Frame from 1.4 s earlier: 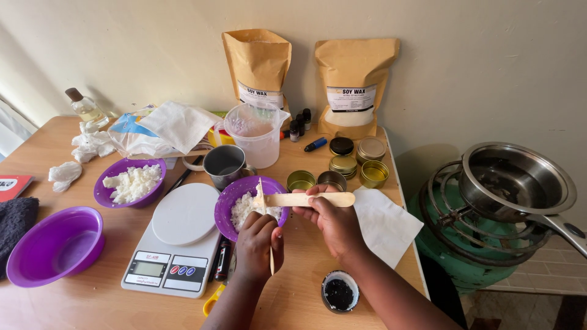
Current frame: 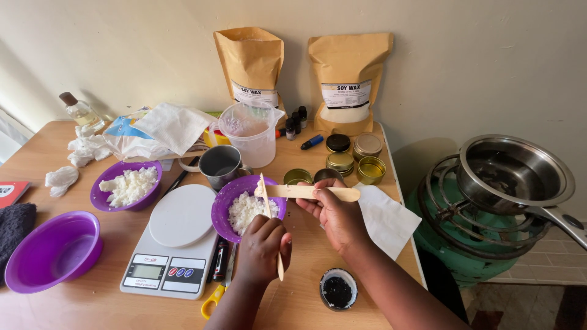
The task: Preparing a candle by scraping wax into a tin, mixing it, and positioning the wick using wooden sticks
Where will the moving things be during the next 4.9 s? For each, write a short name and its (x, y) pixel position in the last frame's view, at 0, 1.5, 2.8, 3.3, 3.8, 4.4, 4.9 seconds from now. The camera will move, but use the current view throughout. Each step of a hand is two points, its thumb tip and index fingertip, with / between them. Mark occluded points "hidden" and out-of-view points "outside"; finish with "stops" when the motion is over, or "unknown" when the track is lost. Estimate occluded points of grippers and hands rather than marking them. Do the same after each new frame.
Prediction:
wide wooden craft stick: (307, 192) (289, 198) (296, 199) (297, 201) (263, 226) (254, 228) (265, 220)
wide wooden craft stick: (271, 226) (278, 232) (219, 214) (203, 215) (201, 220) (202, 219) (195, 223)
left hand: (288, 233)/(282, 245) (294, 243)/(287, 251) (210, 200)/(224, 208) (183, 207)/(197, 210) (178, 211)/(196, 225) (179, 211)/(195, 225) (161, 220)/(186, 228)
right hand: (314, 190)/(319, 189) (297, 200)/(303, 196) (301, 191)/(303, 186) (315, 191)/(313, 189) (265, 237)/(255, 222) (263, 246)/(250, 227) (264, 232)/(258, 217)

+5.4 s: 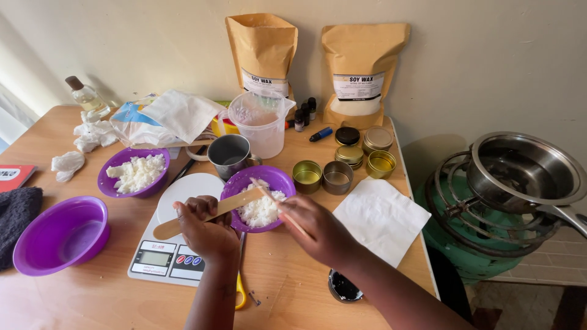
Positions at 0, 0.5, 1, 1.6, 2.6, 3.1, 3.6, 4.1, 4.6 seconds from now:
wide wooden craft stick: (283, 211) (290, 209) (305, 191) (290, 192) (285, 193) stops
wide wooden craft stick: (209, 213) (198, 214) (205, 213) (226, 214) (306, 217) (290, 209) (375, 197) (390, 231) (365, 235)
small black tin with wax residue: (346, 285) (346, 285) (346, 285) (346, 285) (346, 285) (346, 285) (346, 285) (341, 267) (335, 251)
left hand: (177, 201)/(202, 215) (161, 209)/(186, 218) (170, 207)/(198, 217) (209, 207)/(227, 222) (319, 252)/(315, 224) (301, 220)/(289, 199) (332, 269)/(310, 209) (339, 294)/(339, 255) (340, 276)/(332, 236)
right hand: (282, 219)/(272, 207) (290, 212)/(281, 203) (312, 186)/(310, 182) (313, 183)/(316, 181) (325, 208)/(316, 204) (305, 237)/(306, 207) (386, 212)/(383, 203) (421, 210)/(410, 234) (367, 223)/(374, 241)

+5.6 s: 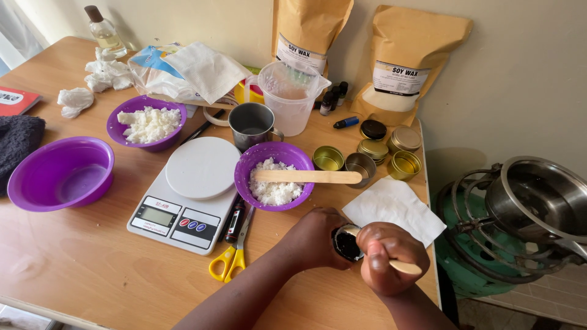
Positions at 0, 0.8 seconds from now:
wide wooden craft stick: (382, 250) (384, 219)
right hand: (375, 243)/(385, 262) (385, 198)/(386, 223)

